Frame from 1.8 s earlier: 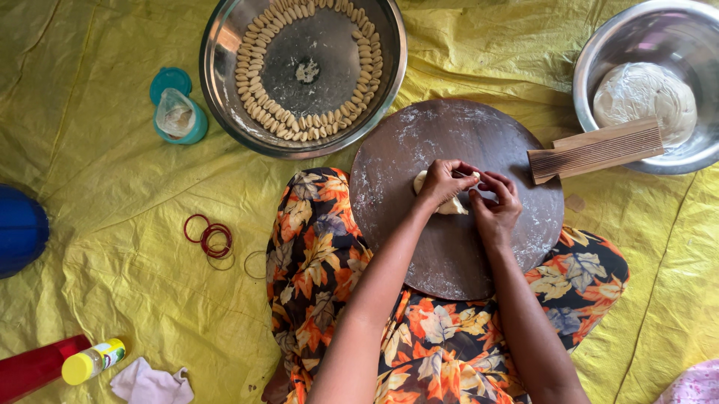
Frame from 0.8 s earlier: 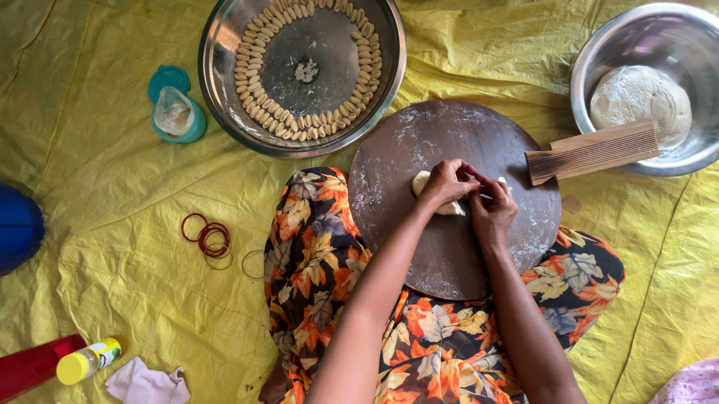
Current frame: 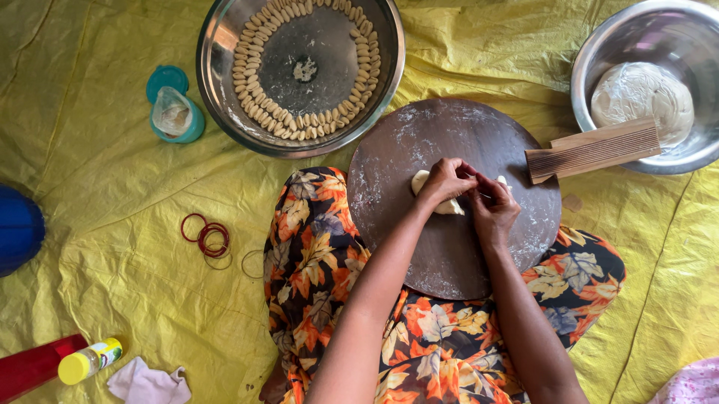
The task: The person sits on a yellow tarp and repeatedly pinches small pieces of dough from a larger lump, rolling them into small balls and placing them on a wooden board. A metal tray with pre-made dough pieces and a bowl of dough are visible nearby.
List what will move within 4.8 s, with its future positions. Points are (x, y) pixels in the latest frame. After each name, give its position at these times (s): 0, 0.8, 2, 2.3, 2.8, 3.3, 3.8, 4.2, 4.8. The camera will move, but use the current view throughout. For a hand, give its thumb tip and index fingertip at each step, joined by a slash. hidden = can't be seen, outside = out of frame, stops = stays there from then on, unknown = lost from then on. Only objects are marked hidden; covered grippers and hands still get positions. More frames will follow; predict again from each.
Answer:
small dough ball: hidden (482, 175) (499, 185) stops
small dough ball: hidden hidden (464, 166) (463, 159) (459, 157) (493, 169) (531, 183) (527, 165) (520, 138)
left hand: (475, 181)/(472, 174) (470, 169)/(472, 173) (470, 171)/(472, 164) (458, 152)/(467, 160) (455, 149)/(463, 162) (483, 183)/(475, 184) (478, 164)/(475, 179) stops
right hand: (473, 188)/(478, 176) (482, 184)/(486, 173) (486, 189)/(484, 187) (472, 189)/(466, 184) (452, 203)/(459, 200) (477, 190)/(489, 178) (535, 183)/(532, 183) (516, 199)/(516, 188) (506, 188)/(515, 179)

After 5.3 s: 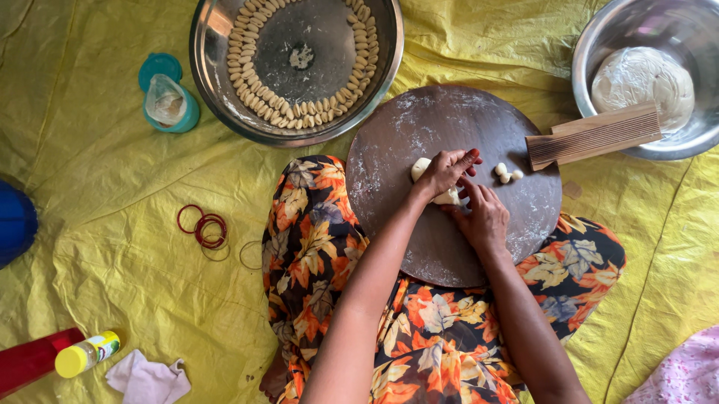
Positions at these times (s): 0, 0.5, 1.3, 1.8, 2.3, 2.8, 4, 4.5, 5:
ridged wooden paddle: (594, 137) (594, 137) (594, 137) (594, 137) (594, 137) (594, 137) (594, 137) (597, 141) (535, 121)
small dough ball: (517, 174) (517, 174) (517, 174) hidden hidden hidden (522, 165) (486, 137) (486, 137)
right hand: (445, 206)/(461, 176) (474, 187)/(485, 172) (535, 105)/(533, 93) (518, 99)/(523, 92) (563, 152)/(575, 146) (540, 182)/(547, 173) (515, 180)/(528, 163) (595, 162)/(583, 114) (519, 138)/(526, 95)

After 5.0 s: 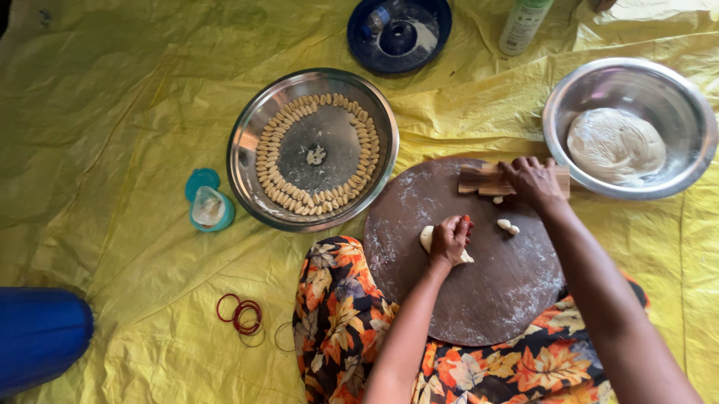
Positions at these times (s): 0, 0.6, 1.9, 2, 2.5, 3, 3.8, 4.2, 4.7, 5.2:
ridged wooden paddle: (513, 181) (498, 187) stops
left hand: (468, 216)/(470, 227) (467, 215)/(470, 226) (458, 215)/(463, 226) (461, 216)/(462, 228) (465, 218)/(457, 225) (469, 234)/(474, 228) (473, 233)/(477, 231) (470, 227)/(473, 224) (473, 240)/(473, 233) (477, 236)/(471, 231)
right hand: (506, 197)/(501, 161) (504, 203)/(499, 179) (459, 259)/(462, 251) (458, 261)/(460, 256) (495, 242)/(483, 237) (479, 236)/(483, 229) (479, 233)/(480, 225) (482, 235)/(480, 227) (483, 236)/(484, 226) (476, 246)/(476, 228)

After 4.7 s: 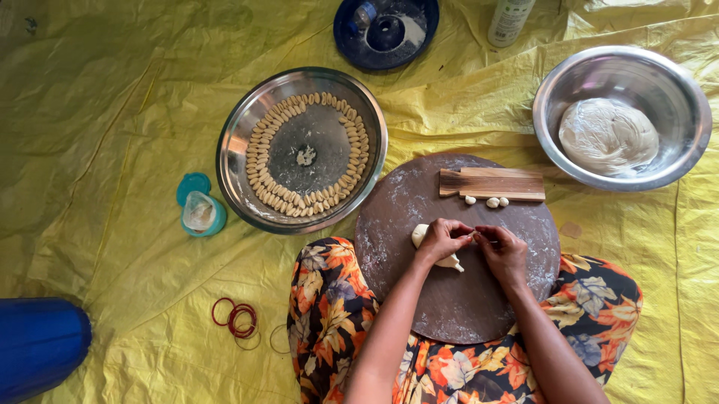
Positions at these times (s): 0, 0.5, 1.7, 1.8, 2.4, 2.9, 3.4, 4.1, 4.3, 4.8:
small dough ball: (473, 233) hidden hidden hidden (466, 237) hidden hidden (472, 200) stops
left hand: (469, 238)/(469, 231) (474, 233)/(467, 229) (472, 229)/(471, 235) (472, 232)/(471, 234) (470, 237)/(470, 233) (461, 215)/(462, 219) (475, 230)/(461, 237) (455, 210)/(460, 217) (460, 213)/(459, 220) (461, 214)/(458, 227)
right hand: (478, 234)/(479, 225) (472, 246)/(471, 227) (473, 240)/(473, 230) (473, 240)/(474, 233) (473, 244)/(476, 240) (457, 253)/(457, 247) (468, 239)/(473, 230) (436, 266)/(452, 250) (443, 264)/(454, 256) (451, 289)/(457, 292)

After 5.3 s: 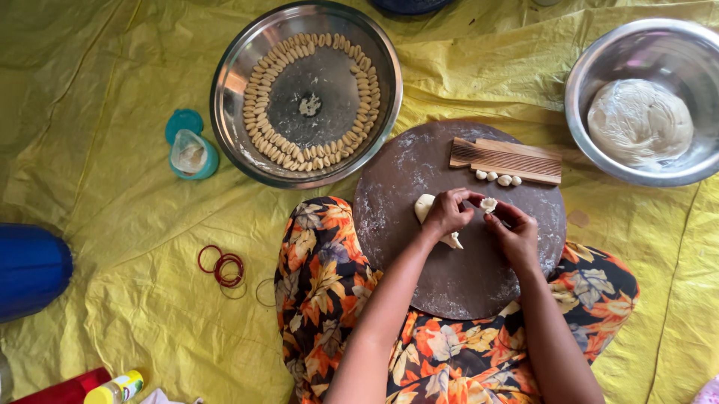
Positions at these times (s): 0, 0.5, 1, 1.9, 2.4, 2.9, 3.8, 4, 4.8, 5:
left hand: (471, 208)/(481, 198) (483, 214)/(481, 208) (475, 212)/(477, 207) (476, 210)/(478, 205) (480, 215)/(478, 207) (480, 207)/(475, 205) (485, 211)/(486, 205) (486, 213)/(485, 208) (481, 210)/(476, 205) (481, 209)/(479, 204)

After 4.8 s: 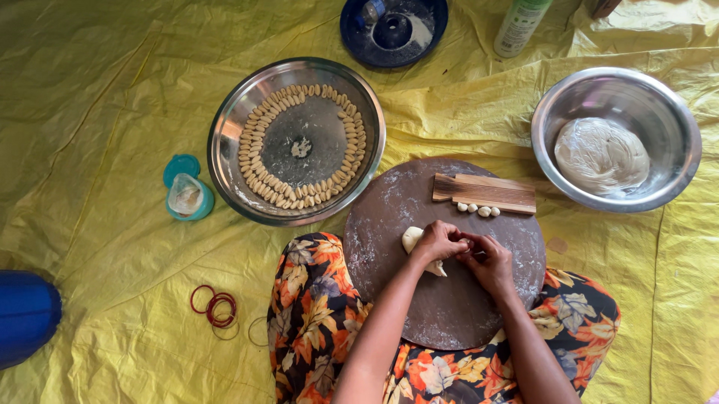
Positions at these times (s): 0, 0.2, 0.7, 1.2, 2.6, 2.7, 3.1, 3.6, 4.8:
small dough ball: hidden hidden hidden hidden (456, 219) (456, 220) (455, 218) hidden (473, 216)
left hand: (465, 246)/(460, 241) (465, 244)/(462, 239) (468, 240)/(465, 241) (463, 241)/(466, 237) (455, 215)/(458, 224) (455, 215)/(458, 224) (454, 217)/(456, 220) (465, 226)/(455, 238) (418, 210)/(448, 218)
right hand: (462, 255)/(466, 234) (467, 252)/(468, 241) (470, 247)/(470, 243) (463, 251)/(463, 233) (447, 264)/(449, 255) (441, 267)/(440, 260) (446, 263)/(442, 254) (455, 250)/(468, 233) (434, 274)/(442, 251)

